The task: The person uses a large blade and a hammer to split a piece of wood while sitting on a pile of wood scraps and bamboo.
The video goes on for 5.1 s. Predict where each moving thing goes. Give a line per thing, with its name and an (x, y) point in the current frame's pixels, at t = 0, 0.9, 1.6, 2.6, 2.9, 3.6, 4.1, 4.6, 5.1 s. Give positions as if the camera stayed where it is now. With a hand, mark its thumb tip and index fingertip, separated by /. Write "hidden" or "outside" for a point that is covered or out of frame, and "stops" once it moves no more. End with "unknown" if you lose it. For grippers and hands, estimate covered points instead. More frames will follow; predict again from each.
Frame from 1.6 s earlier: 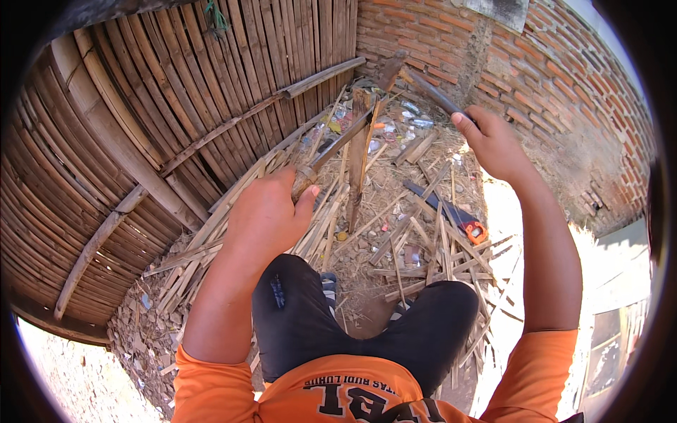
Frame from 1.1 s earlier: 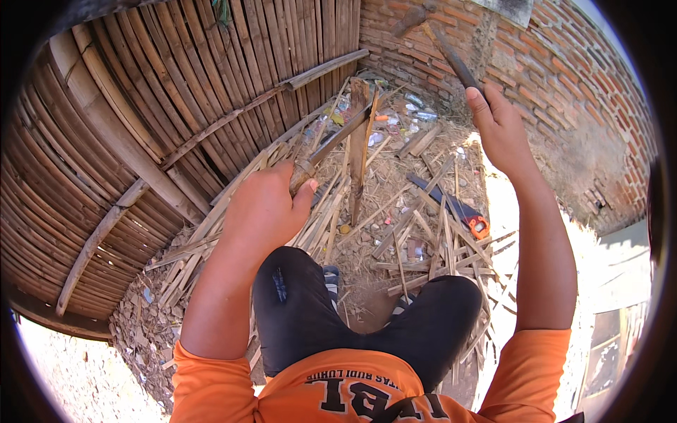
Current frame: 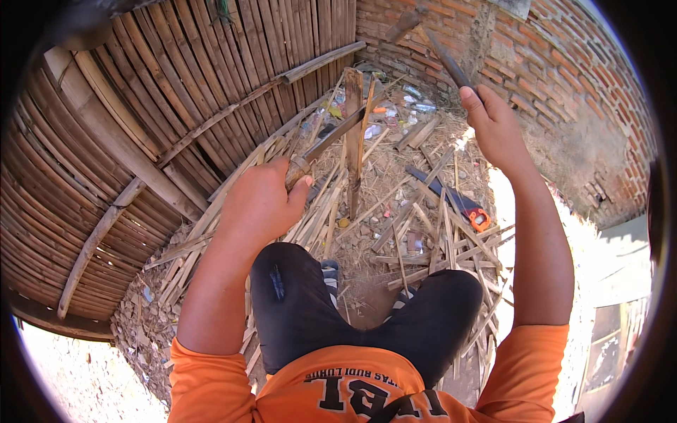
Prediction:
large blade with wooden handle: (329, 139) (337, 140) (337, 146) (341, 153) (341, 154) (339, 150) (347, 157) (342, 158) (329, 151)
hammer with dark handle: (444, 56) (442, 66) (453, 70) (427, 126) (418, 139) (432, 114) (421, 140) (429, 132) (434, 133)
long brown piece of wood: (354, 139) (358, 140) (360, 141) (366, 141) (364, 141) (360, 138) (371, 138) (365, 137) (350, 131)
thin wood strip: (368, 107) (371, 111) (373, 116) (380, 121) (379, 122) (371, 123) (382, 127) (374, 124) (354, 112)
left hand: (308, 179)/(281, 182) (311, 186)/(282, 189) (295, 194)/(280, 186) (295, 194)/(288, 184) (296, 195)/(288, 184) (290, 197)/(282, 185) (300, 198)/(291, 186) (300, 198)/(292, 188) (291, 194)/(284, 181)
right hand: (459, 94)/(468, 112) (446, 113)/(453, 123) (458, 120)/(467, 136) (448, 155)/(458, 171) (444, 159)/(452, 173) (442, 147)/(447, 156) (438, 160)/(447, 170) (443, 164)/(449, 174) (444, 165)/(451, 176)

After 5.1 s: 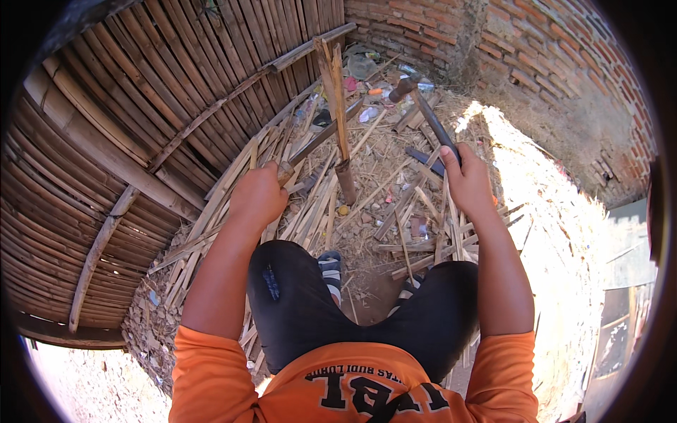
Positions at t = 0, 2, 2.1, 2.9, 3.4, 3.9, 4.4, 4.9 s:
large blade with wooden handle: (316, 142) (333, 140) (331, 140) (339, 151) (341, 151) (337, 150) (344, 159) (340, 157)
hammer with dark handle: (428, 114) (412, 129) (424, 116) (443, 95) (421, 117) (413, 130) (411, 125) (432, 114)
long brown piece of wood: (337, 118) (353, 117) (351, 117) (359, 121) stops
thin wood strip: (340, 97) (352, 96) (351, 97) (368, 103) (370, 103) (356, 101) (375, 108) (367, 104)
left hand: (280, 190)/(271, 178) (296, 189)/(286, 179) (295, 188)/(284, 178) (302, 196)/(293, 185) (304, 196)/(294, 184) (301, 196)/(291, 184) (305, 201)/(297, 188) (304, 201)/(295, 190)
right hand: (442, 149)/(450, 161) (436, 157)/(430, 159) (440, 155)/(432, 158) (447, 147)/(436, 147) (435, 158)/(430, 159) (432, 161)/(426, 163) (429, 157)/(419, 159) (443, 156)/(431, 160)

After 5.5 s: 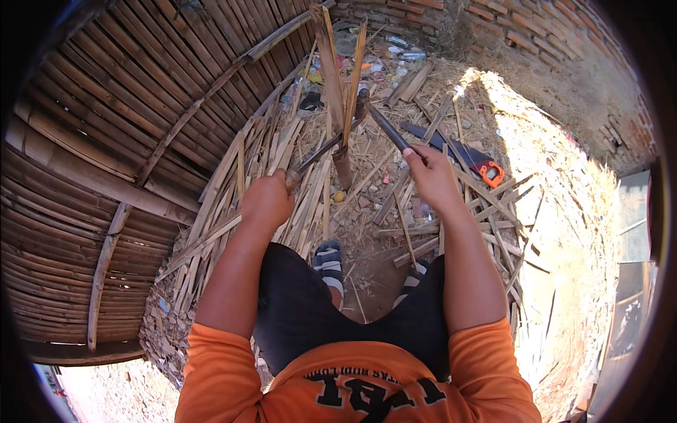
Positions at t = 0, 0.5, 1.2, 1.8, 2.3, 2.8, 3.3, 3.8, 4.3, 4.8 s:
hammer with dark handle: (385, 125) (384, 127) (382, 108) (379, 118) (404, 112) (485, 165) (418, 105) (377, 131) (361, 122) (366, 122)
long brown piece of wood: (334, 102) (320, 100) (318, 108) (325, 107) (317, 108) (323, 109) (323, 109) (312, 97) (316, 100) (321, 105)
thin wood strip: (354, 82) (339, 73) (360, 74) (394, 95) (410, 125) hidden hidden hidden hidden hidden
left hand: (288, 195)/(278, 184) (286, 194)/(277, 183) (287, 200)/(277, 191) (291, 202)/(282, 192) (288, 202)/(280, 193) (293, 200)/(284, 191) (302, 197)/(285, 193) (309, 190)/(292, 188) (306, 191)/(292, 187) (294, 195)/(284, 186)
right hand: (408, 148)/(409, 148) (404, 151)/(402, 157) (398, 139)/(391, 139) (397, 146)/(391, 151) (418, 140)/(409, 147) (481, 167)/(474, 166) (432, 136)/(425, 147) (336, 167)/(360, 160) (334, 157)/(349, 151) (341, 159)/(354, 153)

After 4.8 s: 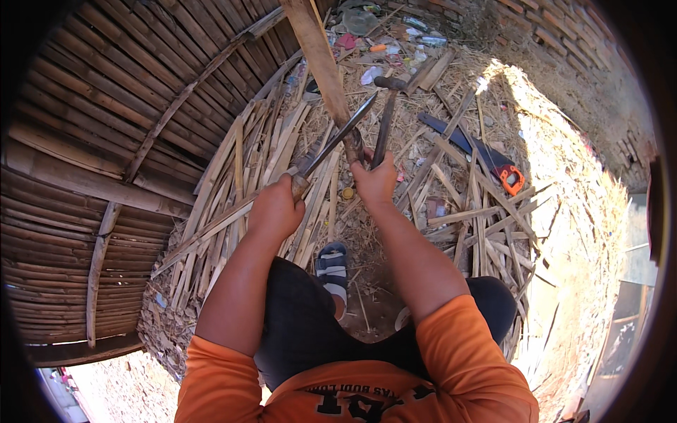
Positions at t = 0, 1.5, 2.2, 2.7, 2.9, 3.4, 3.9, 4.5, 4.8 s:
hammer with dark handle: (386, 117) (400, 108) (433, 81) (411, 122) (422, 107) (408, 161) (417, 110) (416, 135) (433, 94)
long brown piece of wood: (333, 93) (342, 93) (350, 95) (339, 90) (343, 94) (333, 91) (345, 94) (337, 90) (335, 95)
left hand: (298, 202)/(287, 190) (305, 195)/(294, 185) (299, 193)/(293, 178) stops
right hand: (354, 159)/(370, 152) (358, 147)/(377, 144) (426, 120)/(425, 136) (434, 157)/(442, 165) (433, 157)/(436, 164) (430, 181)/(443, 188) (438, 152)/(446, 167) (436, 165)/(446, 179) (445, 149)/(447, 165)

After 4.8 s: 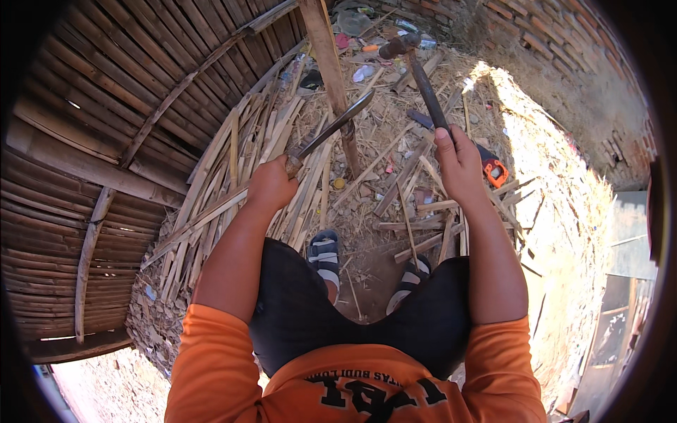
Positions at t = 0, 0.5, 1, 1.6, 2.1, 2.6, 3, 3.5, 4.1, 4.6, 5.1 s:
large blade with wooden handle: (328, 130) (334, 135) (342, 137) (328, 129) (335, 134) (344, 135) (345, 136) (332, 130) (342, 135) (349, 143) (348, 137)
hammer with dark handle: (425, 86) (403, 119) (413, 103) (412, 92) (399, 114) (410, 94) (419, 88) (429, 84) (409, 115) (409, 115) (420, 96)
long brown piece of wood: (334, 87) (347, 84) (357, 86) (333, 88) (345, 88) (358, 88) (361, 89) (336, 87) (348, 90) (361, 89) (353, 90)
left hand: (291, 179)/(285, 164) (298, 182)/(291, 166) (300, 180)/(296, 166) (295, 179)/(289, 165) (300, 180)/(294, 167) (306, 183)/(299, 168) (308, 184)/(300, 170) (306, 179)/(293, 167) (323, 174)/(302, 170) stops
right hand: (435, 132)/(437, 150) (423, 144)/(432, 157) (429, 139)/(435, 155) (426, 131)/(430, 147) (419, 138)/(427, 151) (426, 136)/(431, 154) (433, 135)/(435, 153) (438, 130)/(429, 148) (422, 144)/(425, 152) (423, 141)/(426, 157) (432, 138)/(431, 156)

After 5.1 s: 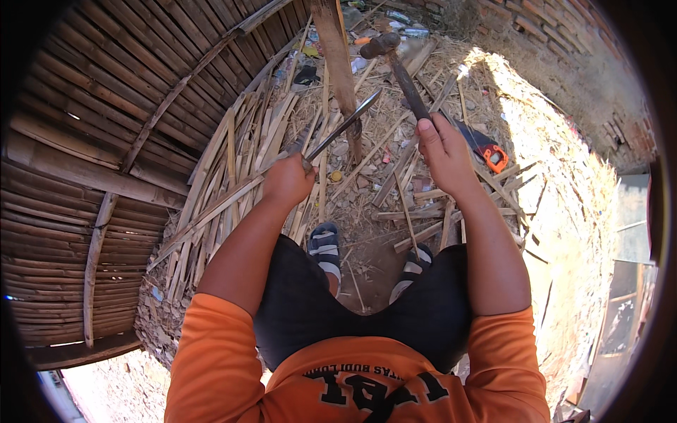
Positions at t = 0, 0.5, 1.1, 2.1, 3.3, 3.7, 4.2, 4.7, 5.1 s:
large blade with wooden handle: (340, 128) (330, 125) (335, 124) (338, 127) (330, 120) (314, 124) (318, 124) (322, 128) (322, 131)
hammer with dark handle: (405, 81) (394, 88) (388, 84) (391, 99) (432, 79) (442, 77) (411, 61) (383, 88) (369, 107)
long brown piece of wood: (342, 81) (329, 82) (336, 83) (335, 80) (332, 83) (311, 84) (321, 83) (327, 85) (331, 83)
left hand: (315, 170)/(298, 168) (311, 166)/(294, 165) (314, 167)/(297, 164) (315, 169)/(299, 167) (314, 164)/(296, 161) (301, 168)/(282, 166) (300, 168)/(283, 167) (300, 171)/(284, 168) (304, 172)/(288, 169)
right hand: (419, 122)/(421, 141) (408, 121)/(413, 136) (403, 116)/(410, 137) (405, 126)/(414, 143) (443, 114)/(436, 134) (454, 111)/(446, 129) (425, 103)/(423, 124) (395, 117)/(399, 138) (388, 127)/(396, 144)

